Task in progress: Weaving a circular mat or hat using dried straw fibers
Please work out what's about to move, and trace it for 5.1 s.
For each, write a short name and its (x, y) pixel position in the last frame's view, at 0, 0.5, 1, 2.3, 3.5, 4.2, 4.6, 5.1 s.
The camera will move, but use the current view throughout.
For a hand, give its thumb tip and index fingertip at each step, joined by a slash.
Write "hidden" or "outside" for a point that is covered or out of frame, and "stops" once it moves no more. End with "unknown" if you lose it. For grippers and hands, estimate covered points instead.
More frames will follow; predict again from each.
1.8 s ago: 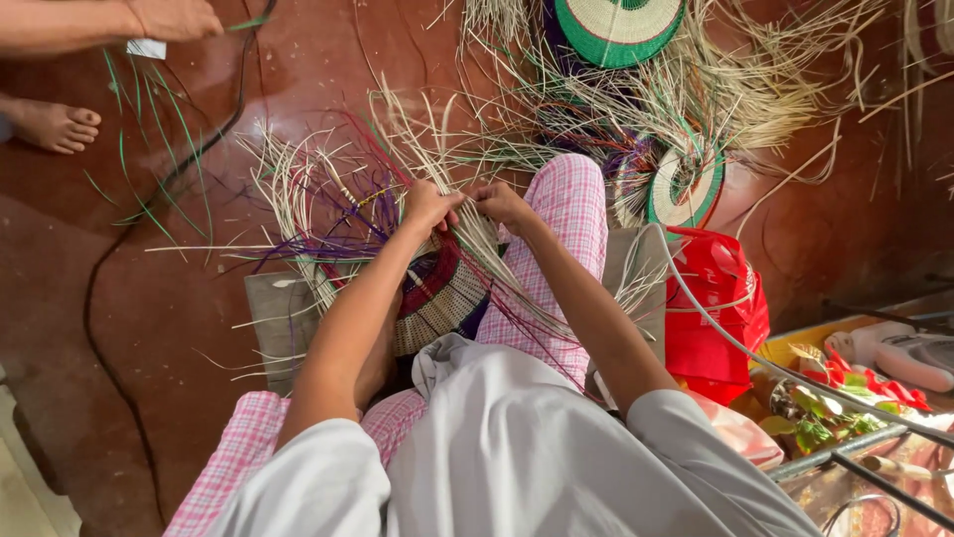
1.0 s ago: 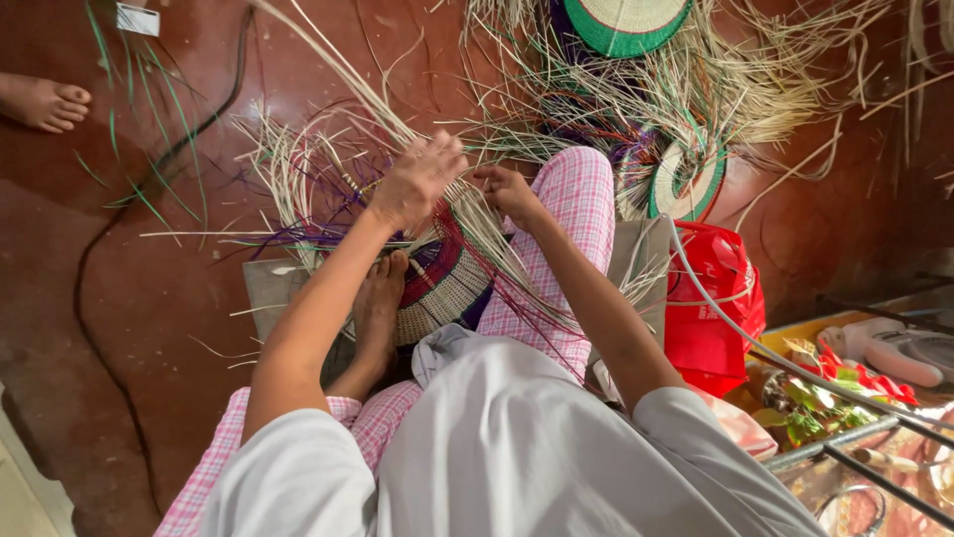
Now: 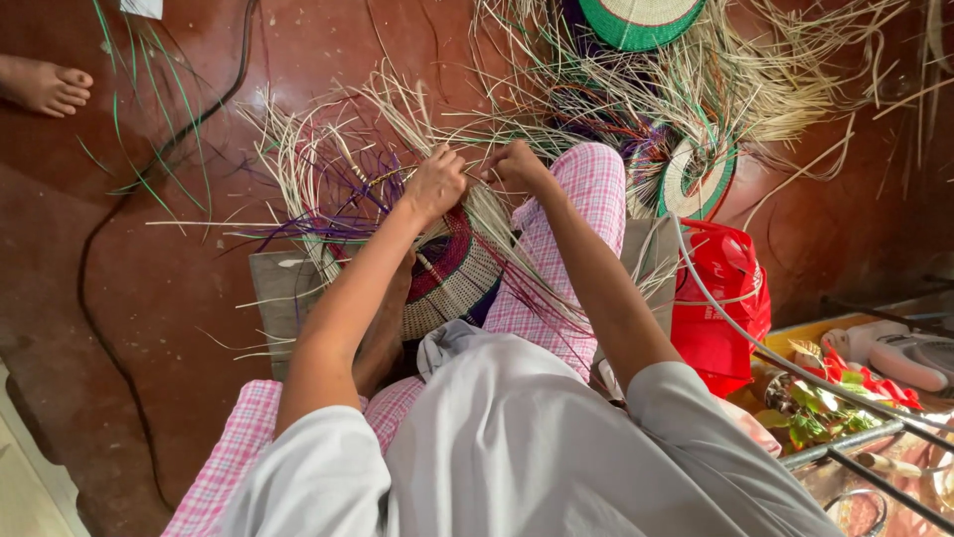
bunch of beige and red straw strands: (477, 201) (473, 201) (468, 204) (475, 197) (458, 194) (453, 195) (436, 171) (406, 139)
left hand: (461, 179)/(457, 181) (473, 184)/(464, 189) (482, 171)/(480, 170) (465, 182)/(463, 183) (443, 217)/(440, 225) (389, 246)/(386, 252) (426, 147)/(425, 156) (345, 66)/(350, 57)
right hand: (485, 181)/(480, 176) (554, 60)/(555, 51) (629, 30)/(592, 42) (482, 197)/(475, 184) (479, 186)/(470, 179) (468, 193)/(468, 191) (471, 189)/(471, 190) (488, 199)/(479, 166)

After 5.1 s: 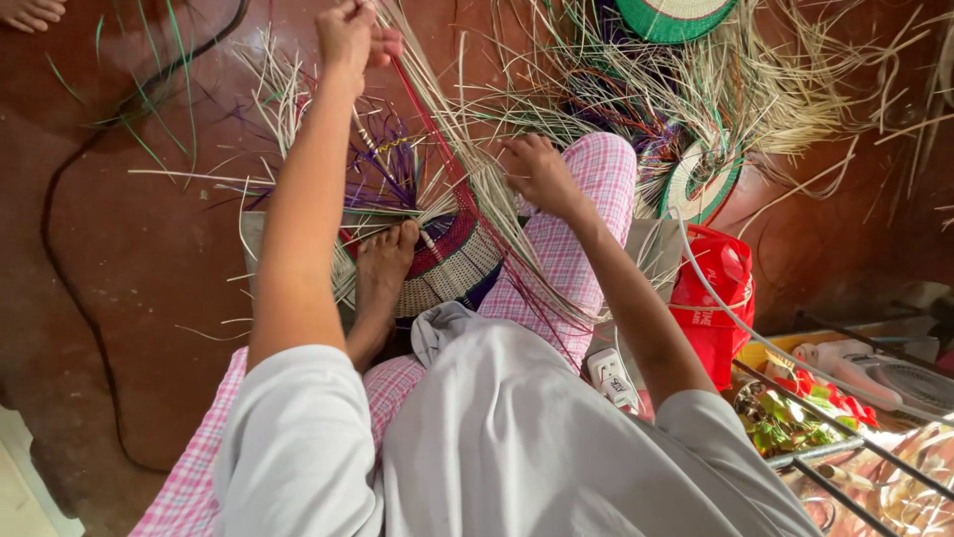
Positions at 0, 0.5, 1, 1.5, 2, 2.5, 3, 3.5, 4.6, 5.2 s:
bunch of beige and red straw strands: (426, 104) (496, 117) (458, 134) (454, 127) (468, 136) (453, 125) (461, 135) (459, 128) (456, 132) (448, 130)
left hand: (370, 14)/(376, 4) (450, 188)/(449, 192) (453, 188)/(447, 182) (454, 180)/(451, 176) (457, 184)/(456, 169) (467, 179)/(462, 163) (471, 174)/(467, 169) (467, 170)/(463, 167) (469, 164)/(465, 158) (469, 167)/(470, 158)
right hand: (506, 180)/(501, 143) (455, 195)/(465, 188) (454, 183)/(463, 171) (448, 178)/(461, 169) (455, 178)/(466, 164) (454, 167)/(463, 153) (462, 175)/(475, 164) (459, 171)/(470, 160) (475, 176)/(485, 168) (474, 174)/(482, 166)

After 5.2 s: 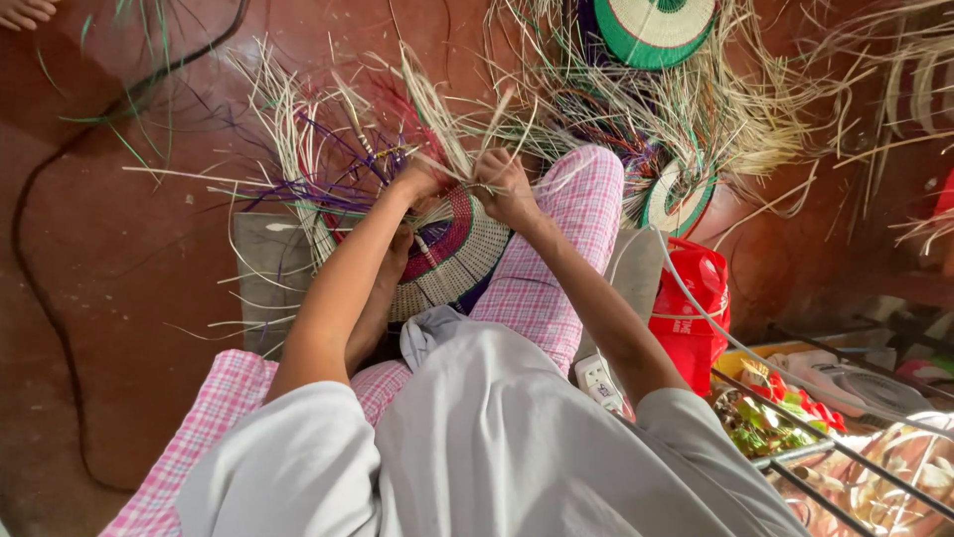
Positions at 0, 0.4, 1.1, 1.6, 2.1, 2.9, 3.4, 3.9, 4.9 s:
left hand: (463, 182)/(464, 174) (464, 176)/(464, 167) (475, 177)/(478, 171) (463, 172)/(470, 169) (462, 174)/(445, 168) (471, 182)/(460, 169) (470, 180)/(463, 171) (470, 183)/(467, 177) (445, 146)/(439, 150)
right hand: (470, 189)/(479, 181) (472, 176)/(479, 173) (471, 177)/(483, 175) (478, 189)/(479, 186) (470, 181)/(479, 180) (485, 187)/(488, 178) (480, 182)/(486, 177) (483, 182)/(483, 176) (439, 216)/(464, 170)

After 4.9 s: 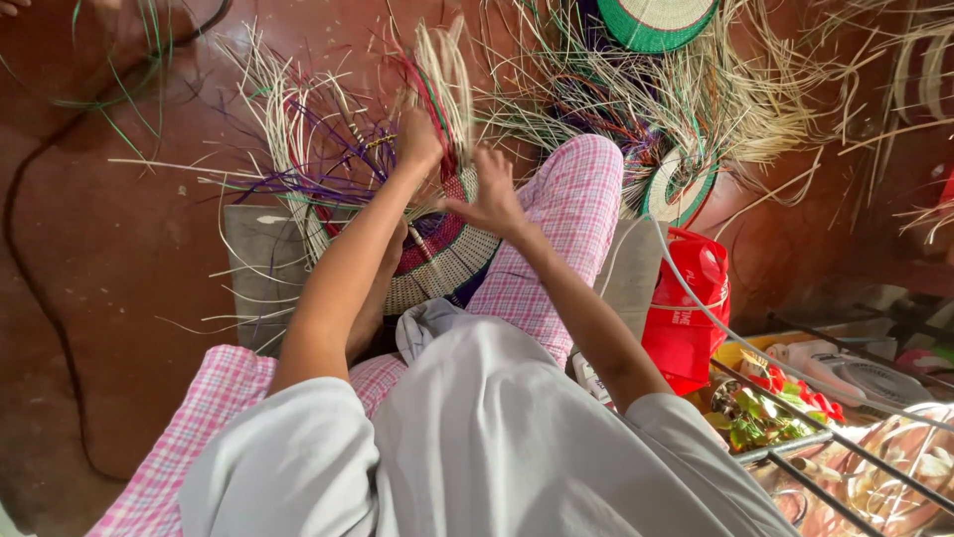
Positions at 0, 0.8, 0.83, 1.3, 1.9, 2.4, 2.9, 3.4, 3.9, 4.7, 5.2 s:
bunch of beige and red straw strands: (444, 116) (435, 125) (436, 128) (444, 155) (470, 170) (469, 161) (474, 155) (465, 156) (459, 161) (472, 175) (474, 174)
left hand: (440, 134)/(434, 139) (355, 54)/(368, 51) (356, 47)/(370, 46) (305, 12)/(313, 11) (403, 56)/(393, 2) (469, 169)/(470, 160) (474, 175)/(473, 161) (475, 159)/(465, 160) (484, 140)/(479, 140) (465, 156)/(464, 162) (478, 144)/(476, 149)
right hand: (433, 207)/(459, 159) (575, 205)/(571, 213) (571, 207)/(569, 215) (625, 215)/(624, 231) (635, 231)/(628, 212) (496, 165)/(482, 157) (474, 148)/(478, 146) (479, 130)/(478, 131) (474, 163)/(488, 169) (470, 181)/(479, 158) (593, 46)/(564, 55)

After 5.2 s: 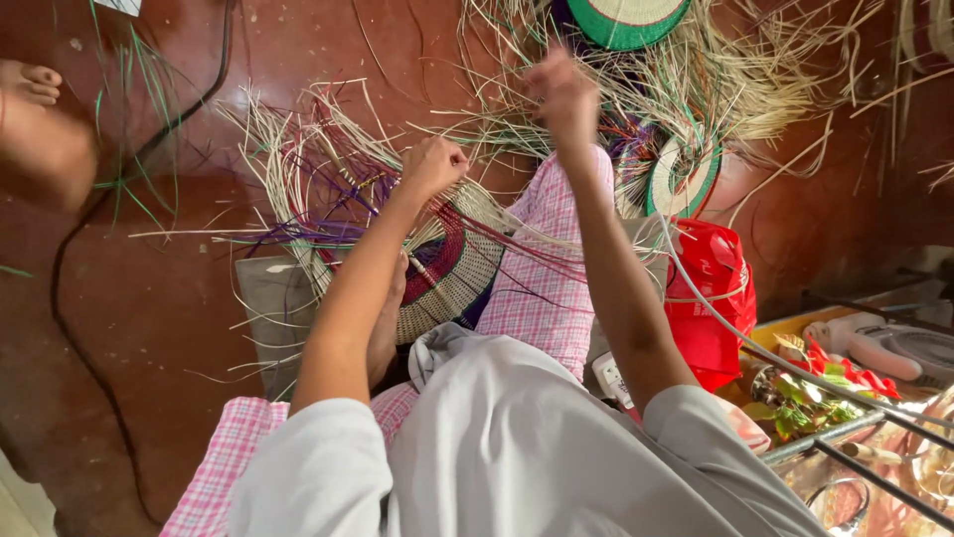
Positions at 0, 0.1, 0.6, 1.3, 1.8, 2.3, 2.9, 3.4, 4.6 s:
bunch of beige and red straw strands: (462, 197) (460, 191) (457, 195) (458, 193) (454, 194) (414, 176) (419, 185) (403, 171) (417, 187)
left hand: (465, 166)/(464, 171) (462, 159)/(460, 164) (459, 175)/(453, 178) (464, 174)/(455, 174) (438, 224)/(433, 229) (304, 204)/(297, 170) (419, 231)/(416, 235) (412, 261)/(399, 257) (382, 291)/(381, 268)
right hand: (555, 60)/(530, 73) (487, 186)/(483, 188) (471, 184)/(470, 180) (474, 186)/(464, 182) (464, 173)/(454, 162) (432, 203)/(424, 210) (428, 199)/(432, 203) (410, 189)/(401, 167) (407, 224)/(394, 218)

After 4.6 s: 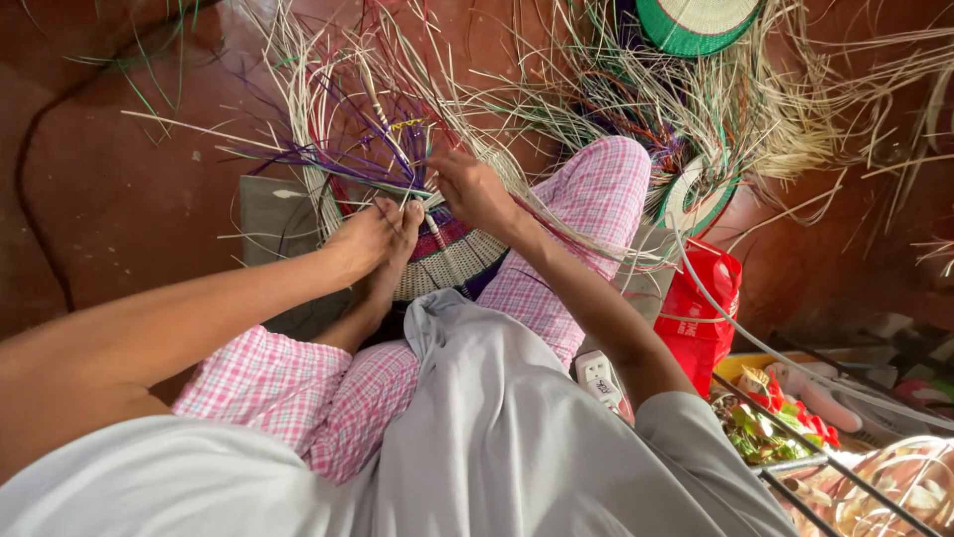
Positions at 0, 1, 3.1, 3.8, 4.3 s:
bunch of beige and red straw strands: (455, 149) (459, 138) (535, 89) (452, 95) (466, 130)
left hand: (393, 248)/(396, 224) (457, 103)/(460, 114) (456, 170)/(443, 180) (473, 183)/(460, 178) (466, 175)/(462, 168)
right hand: (438, 185)/(427, 175) (493, 160)/(496, 162) outside (443, 149)/(460, 141) (470, 189)/(479, 176)

